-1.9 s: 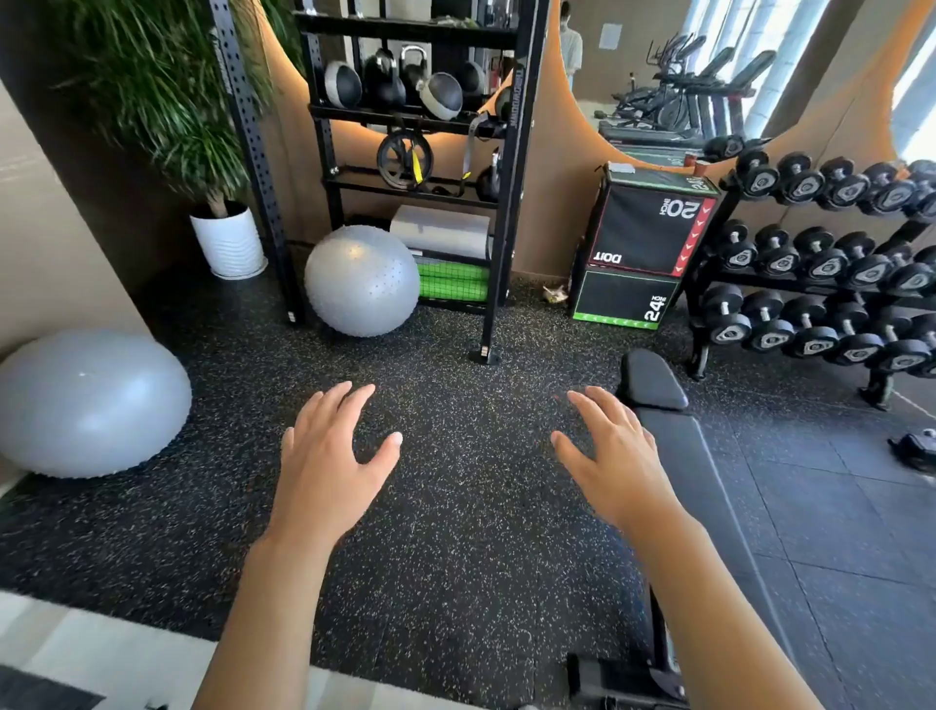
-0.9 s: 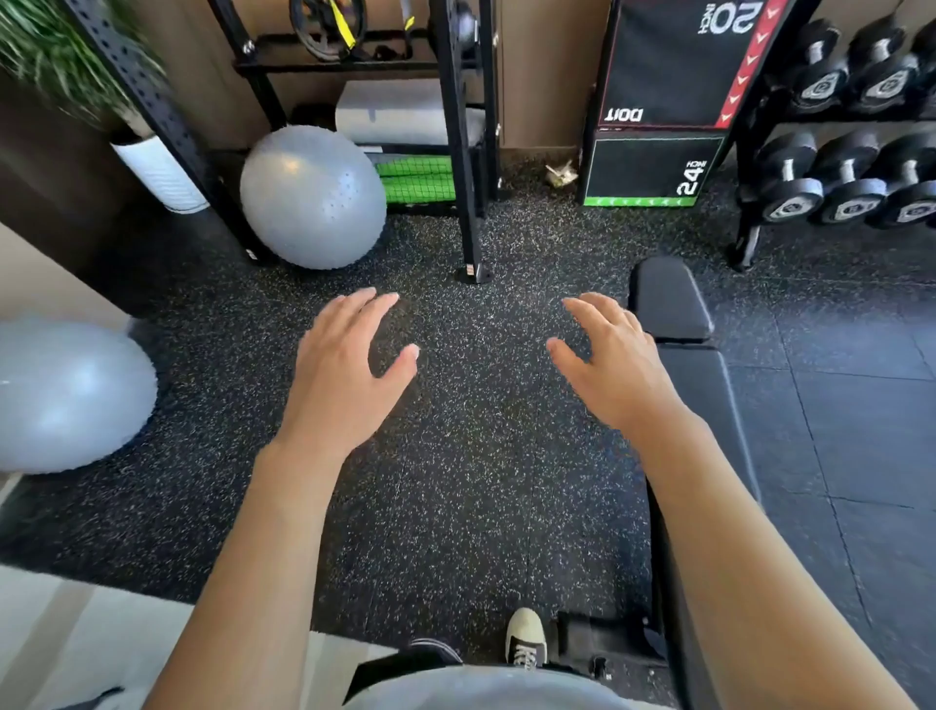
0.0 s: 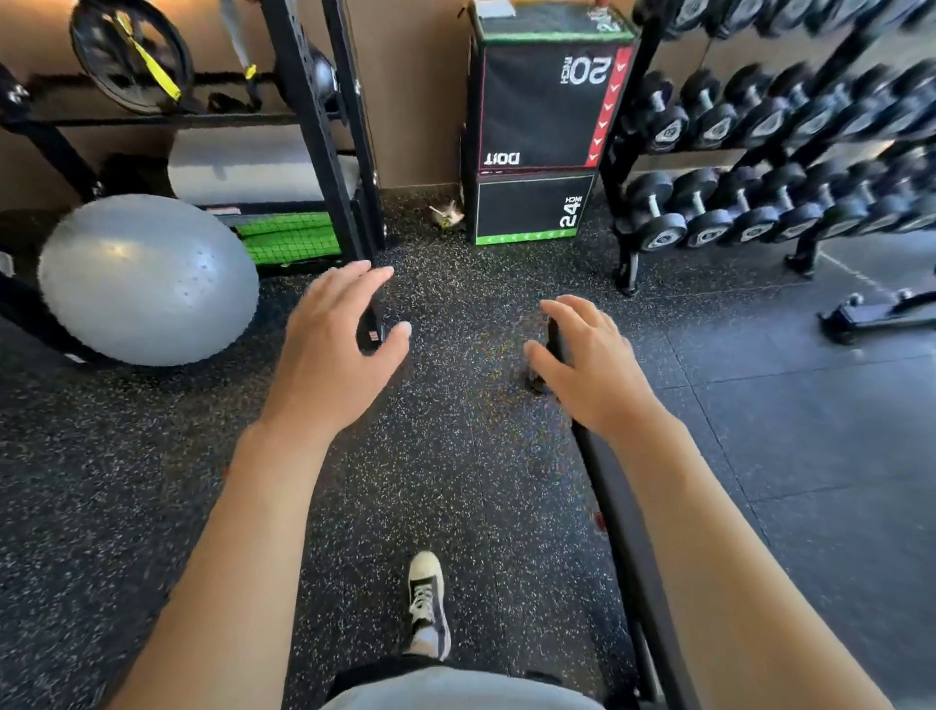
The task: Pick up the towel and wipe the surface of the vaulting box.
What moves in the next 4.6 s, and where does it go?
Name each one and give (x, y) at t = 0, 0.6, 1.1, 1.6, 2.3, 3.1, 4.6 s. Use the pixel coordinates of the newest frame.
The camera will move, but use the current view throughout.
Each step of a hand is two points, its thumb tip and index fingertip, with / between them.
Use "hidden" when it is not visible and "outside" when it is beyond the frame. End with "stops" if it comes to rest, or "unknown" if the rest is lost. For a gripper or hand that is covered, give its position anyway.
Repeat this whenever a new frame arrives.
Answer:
left hand: (403, 320)/(387, 268) (287, 237)/(270, 199) (304, 153)/(289, 124) (379, 59)/(371, 37) (425, 8)/outside outside outside
right hand: (528, 340)/(544, 299) (403, 237)/(422, 206) (401, 160)/(415, 138) (451, 80)/(465, 68) (483, 43)/(497, 35) (503, 16)/(515, 10) outside

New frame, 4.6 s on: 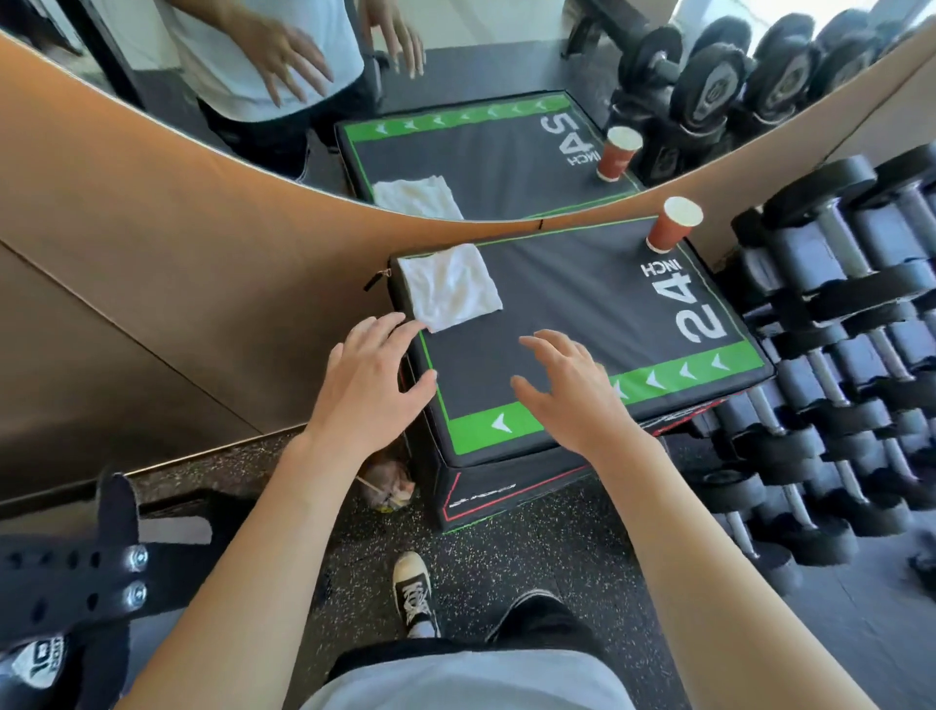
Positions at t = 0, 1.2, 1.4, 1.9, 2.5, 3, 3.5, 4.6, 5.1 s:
small white towel: (449, 287) (454, 283) (486, 297) (550, 341) (523, 362) (519, 370) (535, 332) (630, 442) outside
left hand: (430, 368)/(420, 321) (449, 351)/(446, 319) (476, 362)/(475, 331) (517, 383)/(515, 361) (497, 398)/(481, 352) (502, 399)/(484, 353) (518, 352)/(509, 319) (551, 423)/(570, 381) (694, 657)/(735, 606)
right hand: (517, 375)/(527, 336) (466, 315)/(459, 304) (493, 340)/(484, 323) (538, 382)/(532, 367) (523, 394)/(522, 340) (522, 383)/(534, 368) (535, 336)/(549, 336) (625, 442)/(642, 464) outside

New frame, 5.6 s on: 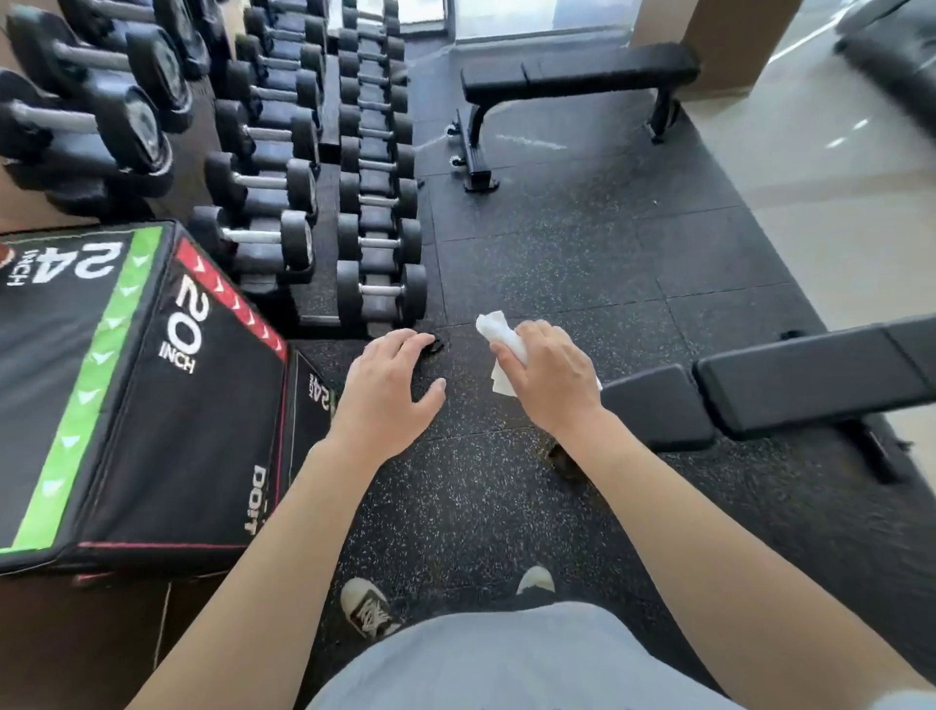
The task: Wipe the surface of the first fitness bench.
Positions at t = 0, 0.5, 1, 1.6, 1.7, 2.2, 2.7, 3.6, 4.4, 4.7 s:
small white towel: (505, 343) (680, 347) (760, 312) (817, 278) (840, 283) (849, 309) (762, 349) (630, 384) (607, 422) (607, 402)
left hand: (439, 379)/(426, 337) (607, 370)/(597, 328) (689, 307)/(687, 274) (754, 278)/(744, 251) (775, 290)/(760, 263) (808, 332)/(782, 306) (707, 369)/(686, 346) (605, 416)/(594, 400) (584, 412)/(586, 398) (586, 411)/(586, 398)
right hand: (502, 342)/(521, 349) (684, 346)/(689, 363) (766, 310)/(772, 331) (821, 272)/(825, 291) (844, 279)/(848, 297) (856, 306)/(843, 308) (763, 348)/(754, 340) (633, 386)/(627, 378) (611, 433)/(607, 425) (609, 408)/(607, 399)

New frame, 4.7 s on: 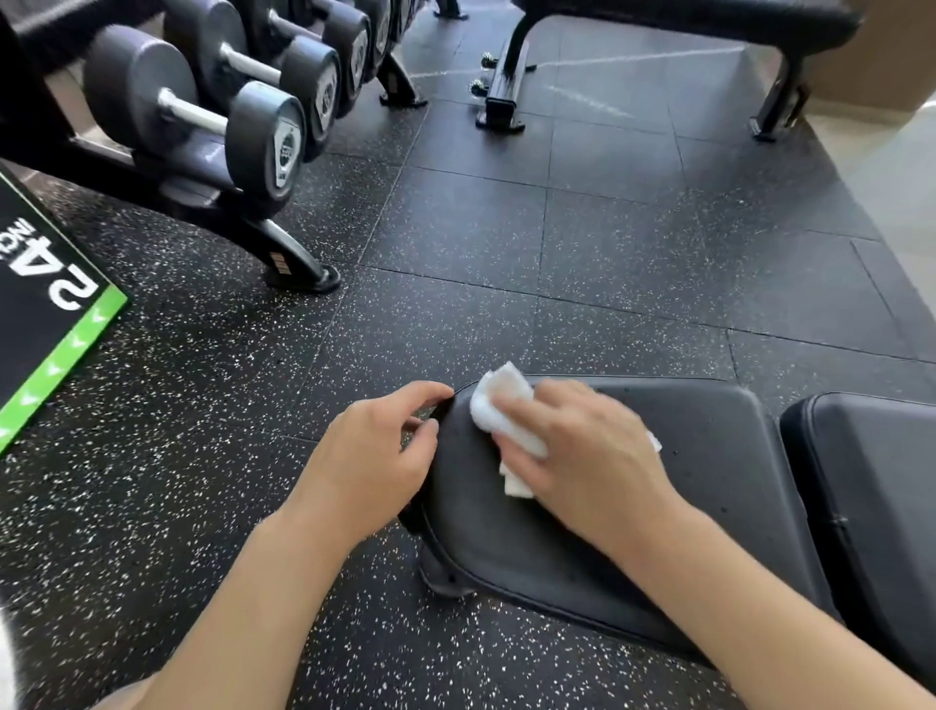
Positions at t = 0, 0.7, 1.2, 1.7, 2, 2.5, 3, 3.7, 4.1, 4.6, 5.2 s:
small white towel: (506, 416) (512, 436) (451, 529) (472, 562) (565, 430) (593, 390) (577, 387) (626, 403) (553, 470) (512, 548) (591, 548)
left hand: (431, 422)/(450, 386) (429, 408)/(445, 391) (441, 407)/(456, 383) (484, 416)/(498, 375) (483, 419)/(496, 376) (480, 414)/(492, 376) (481, 409)/(500, 373) (491, 415)/(508, 376) (495, 420)/(508, 377) (516, 423)/(522, 383) (575, 426)/(544, 374)
right hand: (502, 436)/(507, 409) (514, 459)/(508, 429) (461, 572)/(450, 537) (490, 603)/(476, 563) (560, 444)/(559, 419) (587, 400)/(593, 377) (571, 397)/(579, 371) (618, 413)/(626, 375) (560, 487)/(553, 445) (522, 588)/(512, 540) (610, 576)/(591, 534)

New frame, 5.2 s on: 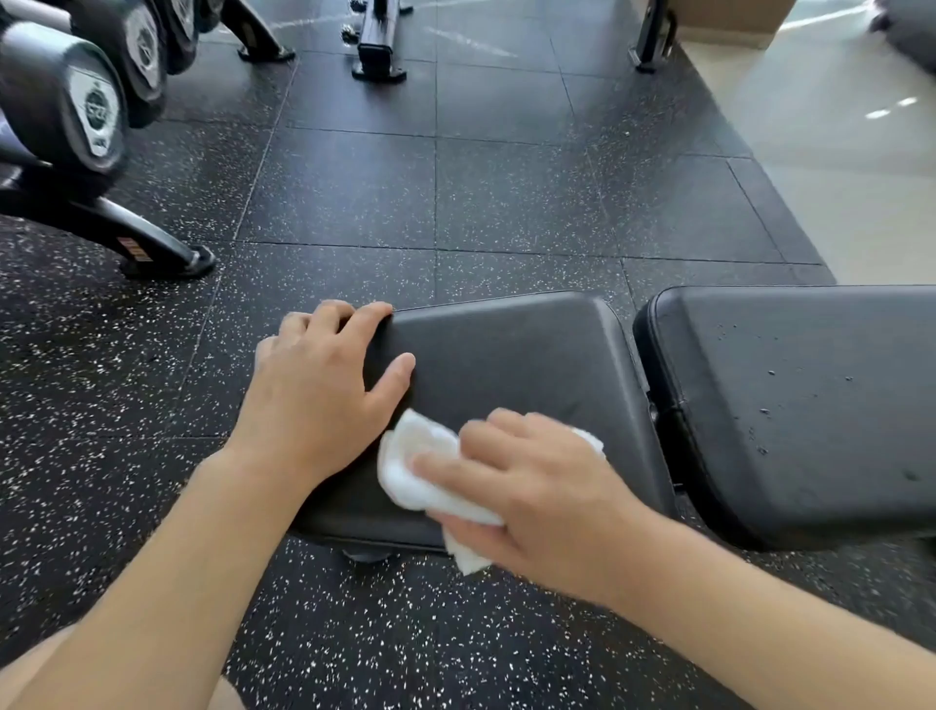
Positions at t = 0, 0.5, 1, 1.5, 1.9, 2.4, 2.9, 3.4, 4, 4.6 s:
small white towel: (426, 476) (441, 465) (556, 415) (584, 376) (408, 488) (374, 452) (490, 290) (517, 274) (437, 298) (427, 308)
left hand: (407, 356)/(383, 310) (413, 358)/(386, 311) (408, 352)/(385, 311) (414, 354)/(404, 308) (334, 364)/(345, 313) (340, 365)/(354, 314) (332, 365)/(345, 315) (317, 371)/(326, 317) (277, 357)/(295, 327) (276, 361)/(291, 329)
right hand: (442, 498)/(429, 462) (456, 489)/(439, 433) (559, 424)/(547, 397) (579, 382)/(573, 351) (431, 503)/(411, 474) (387, 472)/(380, 436) (487, 294)/(485, 263) (512, 274)/(511, 251) (428, 304)/(437, 288) (417, 312)/(423, 290)

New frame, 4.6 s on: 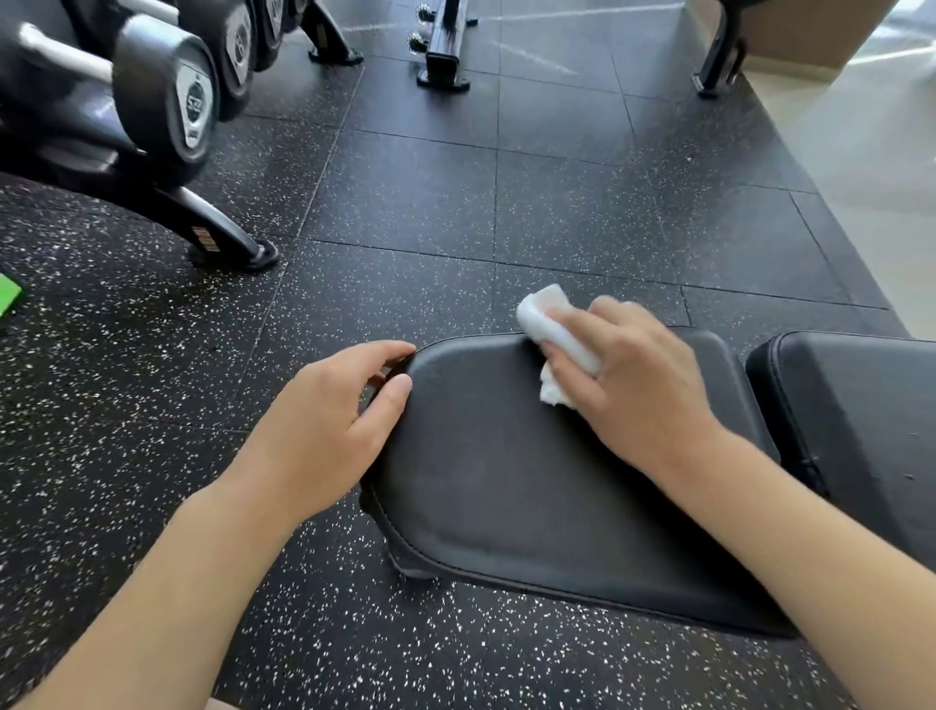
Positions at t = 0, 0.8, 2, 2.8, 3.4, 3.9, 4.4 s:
small white towel: (556, 335) (431, 455) (398, 409) (496, 361) (537, 353) (605, 306) (651, 299)
left hand: (400, 377)/(413, 344) (392, 362)/(420, 341) (359, 413)/(383, 398) (368, 384)/(390, 376) (455, 374)/(458, 333) (487, 372)/(479, 324) (475, 355)/(476, 323)
right hand: (548, 339)/(550, 316) (449, 475)/(442, 433) (389, 432)/(384, 400) (488, 375)/(486, 338) (531, 371)/(531, 338) (599, 308)/(598, 297) (649, 300)/(650, 287)

